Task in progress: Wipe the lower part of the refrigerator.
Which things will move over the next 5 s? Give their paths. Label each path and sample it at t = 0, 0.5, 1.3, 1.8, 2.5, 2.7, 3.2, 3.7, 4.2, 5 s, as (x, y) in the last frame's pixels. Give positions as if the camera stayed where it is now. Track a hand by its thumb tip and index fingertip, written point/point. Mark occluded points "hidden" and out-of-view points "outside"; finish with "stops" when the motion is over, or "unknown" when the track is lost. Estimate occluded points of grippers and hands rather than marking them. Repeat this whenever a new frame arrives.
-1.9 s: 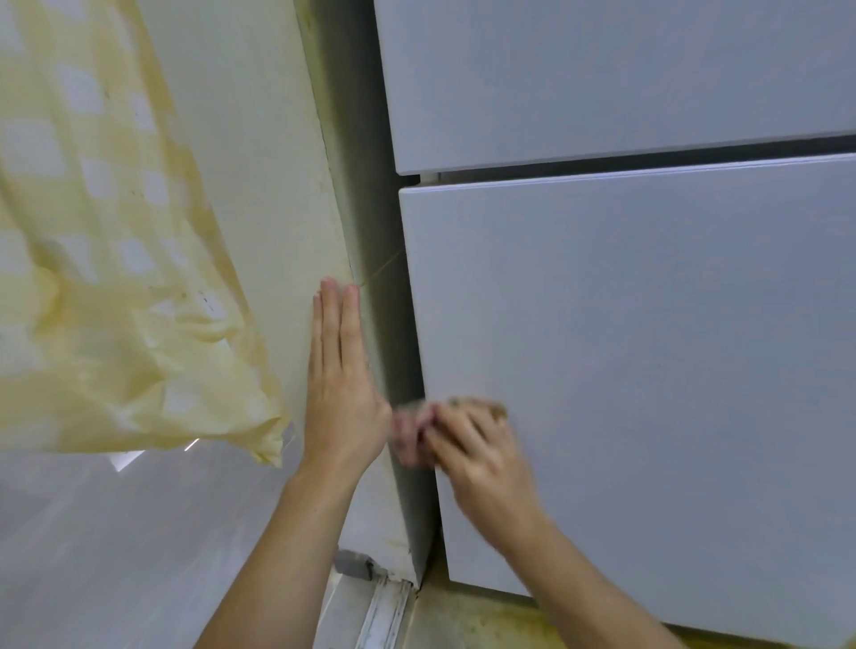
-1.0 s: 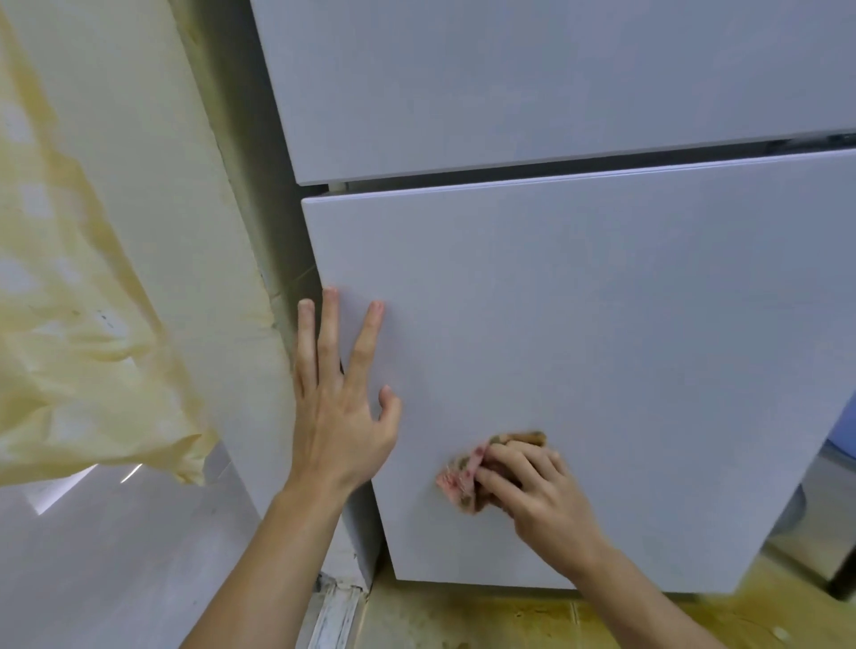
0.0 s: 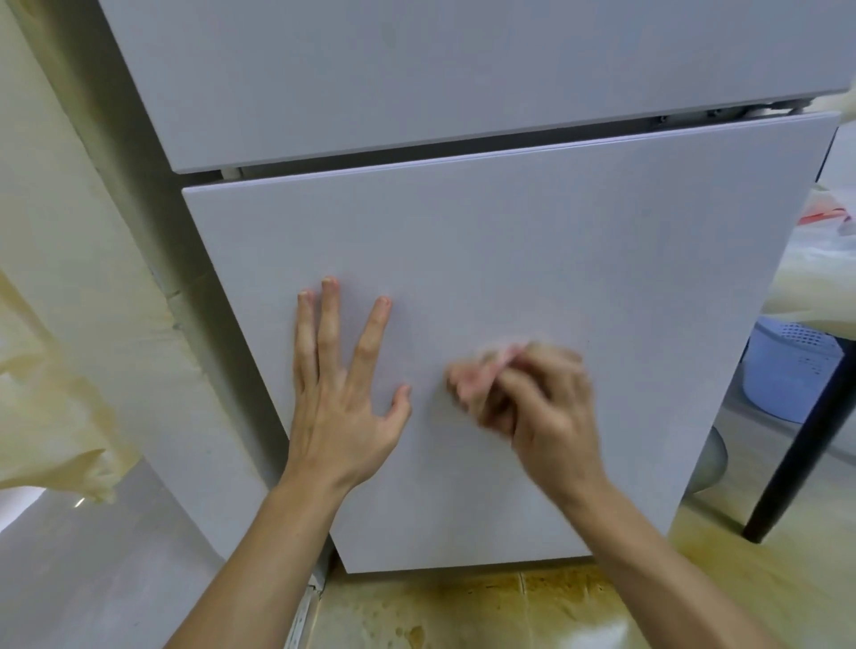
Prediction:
pink cloth with leaf and berry print: (495, 385) (531, 465) (603, 466) (745, 243) (766, 238) (723, 333) (597, 461) (543, 463) (467, 513) (473, 420)
left hand: (400, 377)/(370, 291) (445, 367)/(429, 284) (502, 367)/(516, 283) (545, 366)/(570, 286) (560, 364)/(567, 285) (562, 363)/(567, 285) (549, 447)/(556, 397) (488, 467)/(496, 469) (491, 464)/(483, 440) (325, 364)/(337, 389)
right hand: (509, 386)/(489, 370) (539, 471)/(527, 458) (622, 488)/(600, 459) (794, 249)/(760, 217) (797, 246)/(775, 222) (733, 345)/(731, 311) (617, 450)/(611, 426) (594, 350)/(593, 397) (497, 417)/(482, 494) (610, 352)/(592, 341)

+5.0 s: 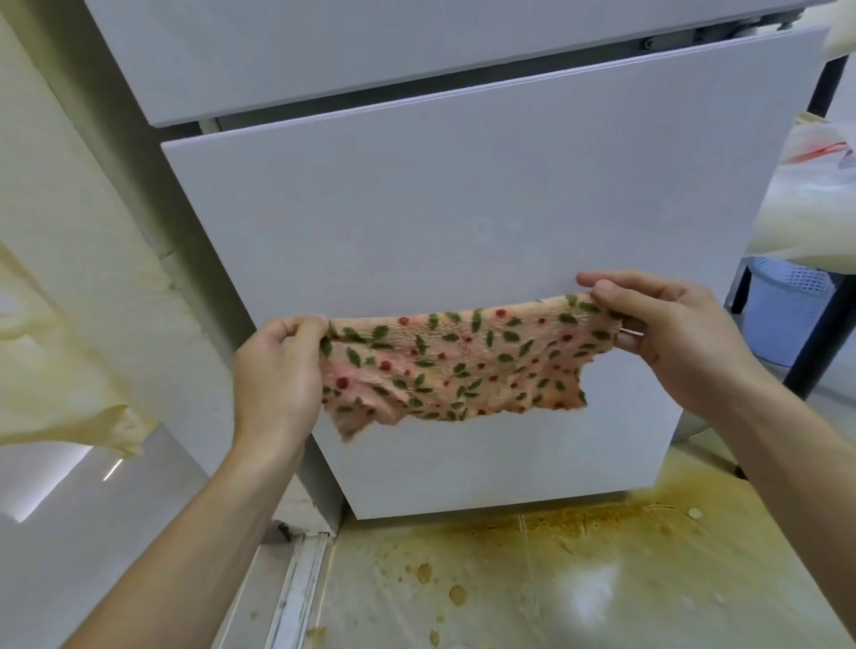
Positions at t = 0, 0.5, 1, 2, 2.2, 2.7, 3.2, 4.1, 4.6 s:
pink cloth with leaf and berry print: (461, 361) (484, 369) (499, 386) (479, 392) (521, 374) (476, 334) (349, 196) (285, 255) (387, 404)
left hand: (317, 315)/(329, 337) (382, 366)/(381, 332) (368, 338)/(399, 354) (406, 357)/(411, 354) (342, 338)/(352, 328) (260, 340)/(264, 321) (223, 300)/(174, 246) (196, 316)/(166, 265) (270, 335)/(236, 281)
right hand: (594, 291)/(578, 282) (607, 290)/(604, 290) (615, 257)/(613, 280) (496, 336)/(484, 344) (524, 308)/(516, 321) (449, 347)/(451, 310) (286, 237)/(305, 167) (252, 292)/(235, 238) (420, 424)/(358, 398)

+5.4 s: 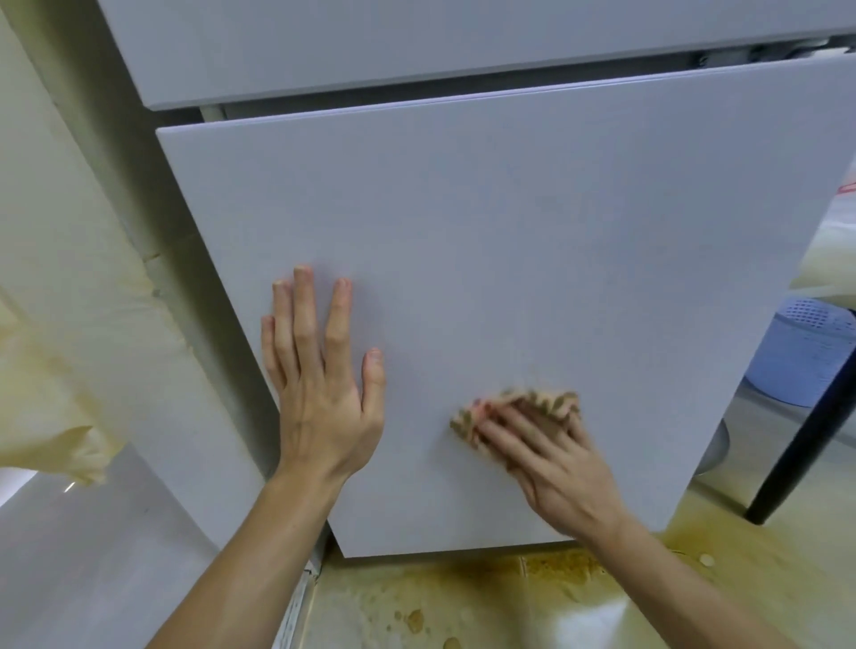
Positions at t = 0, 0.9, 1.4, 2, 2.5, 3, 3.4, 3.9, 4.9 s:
pink cloth with leaf and berry print: (519, 422) (619, 417) (677, 376) (789, 184) (664, 464) (684, 234) (564, 475) (603, 208) (403, 295)
left hand: (366, 345)/(329, 278) (462, 362)/(453, 288) (510, 361)/(507, 282) (513, 359)/(509, 281) (510, 360)/(504, 288) (457, 356)/(445, 285) (423, 368)/(408, 299) (388, 382)/(363, 314) (313, 422)/(284, 332)
right hand: (507, 448)/(486, 403) (582, 446)/(588, 385) (625, 403)/(658, 348) (772, 205)/(853, 135) (648, 465)/(715, 463) (619, 279)/(659, 195) (555, 508)/(528, 464) (544, 257)/(593, 166) (393, 332)/(373, 275)

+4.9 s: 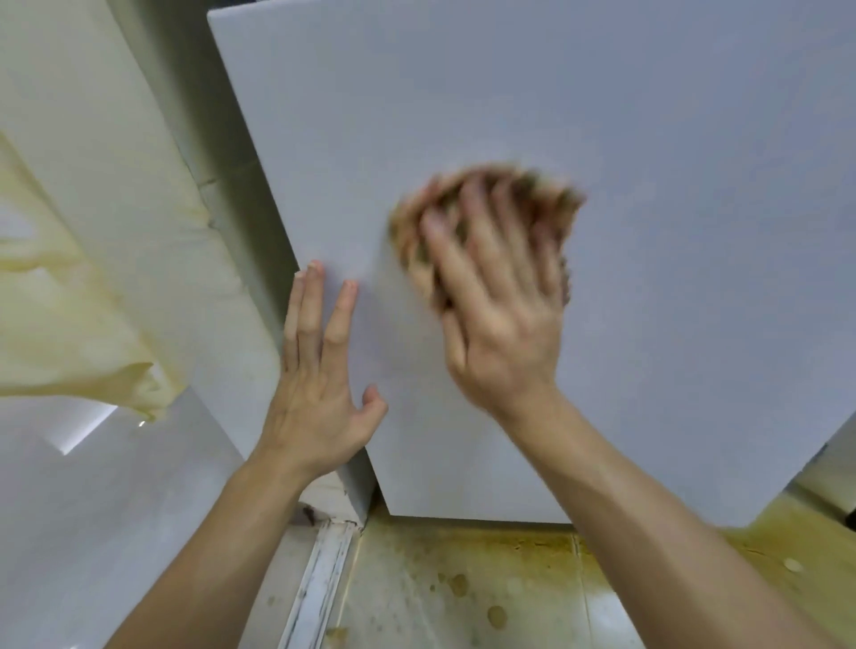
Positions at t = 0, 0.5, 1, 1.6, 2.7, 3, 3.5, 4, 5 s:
pink cloth with leaf and berry print: (481, 234) (432, 353) (405, 477) (582, 287) (671, 285) (606, 490) outside (706, 491) (722, 467)
left hand: (367, 376)/(343, 275) (330, 365)/(296, 272) (274, 380)/(268, 286) (389, 406)/(377, 336) (493, 383)/(459, 308) (507, 391)/(483, 315) (587, 381)/(609, 303) (588, 381)/(620, 301) (564, 390)/(583, 316)
right hand: (466, 279)/(449, 207) (451, 366)/(398, 333) (423, 497)/(386, 475) (561, 316)/(558, 265) (649, 316)/(641, 265) (639, 526)/(573, 499) outside (753, 528)/(676, 483) (680, 464)/(767, 455)

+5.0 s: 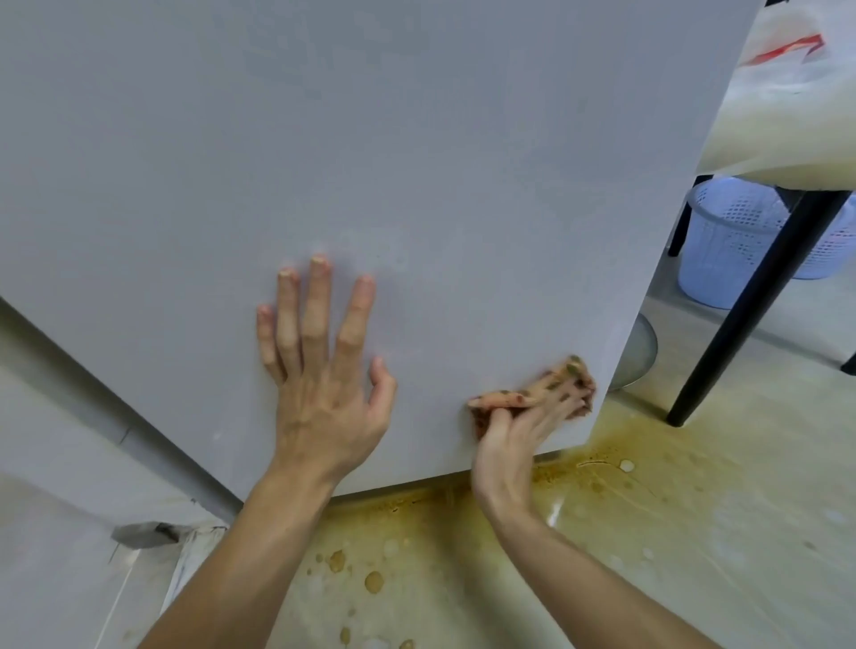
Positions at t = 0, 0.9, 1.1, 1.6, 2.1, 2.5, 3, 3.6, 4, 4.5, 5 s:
pink cloth with leaf and berry print: (538, 399) (298, 215) (308, 410) (376, 80) (261, 432) (13, 71) (247, 439) (480, 225) (235, 252) (351, 430) (434, 203)
left hand: (368, 352)/(351, 271) (168, 366)/(83, 278) (134, 385)/(60, 281) (110, 389)/(31, 278) (72, 398)/outside outside outside (59, 344)/outside (43, 358)/outside (51, 366)/outside (82, 352)/outside
right hand: (501, 404)/(574, 380) (264, 265)/(246, 180) (336, 427)/(272, 407) (328, 171)/outside (283, 449)/(241, 436) (36, 140)/outside (259, 453)/(232, 448) (467, 279)/(466, 172) (252, 294)/(181, 225) (371, 459)/(322, 442) (418, 246)/(403, 157)

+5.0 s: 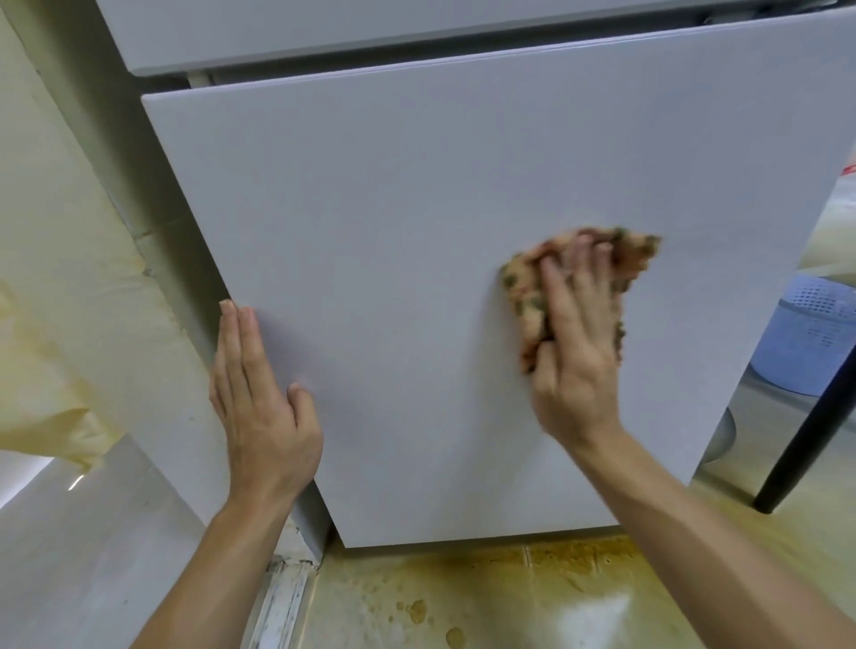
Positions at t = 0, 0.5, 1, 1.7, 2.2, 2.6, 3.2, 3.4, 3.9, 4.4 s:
pink cloth with leaf and berry print: (575, 292) (474, 494) (646, 314) (545, 505) (626, 366) (510, 521) (492, 570) (477, 645) outside hidden
left hand: (289, 385)/(239, 309) (316, 398)/(263, 328) (357, 407)/(327, 336) (390, 408)/(361, 336) (404, 403)/(382, 330) (397, 414)/(379, 333) (436, 533)/(449, 504) (465, 614)/(453, 552) outside unknown
right hand: (555, 322)/(556, 258) (501, 521)/(449, 500) (616, 348)/(630, 283) (568, 537)/(511, 509) (620, 407)/(608, 341) (511, 548)/(464, 532) (494, 526)/(486, 518) (469, 567)/(470, 581) outside unknown

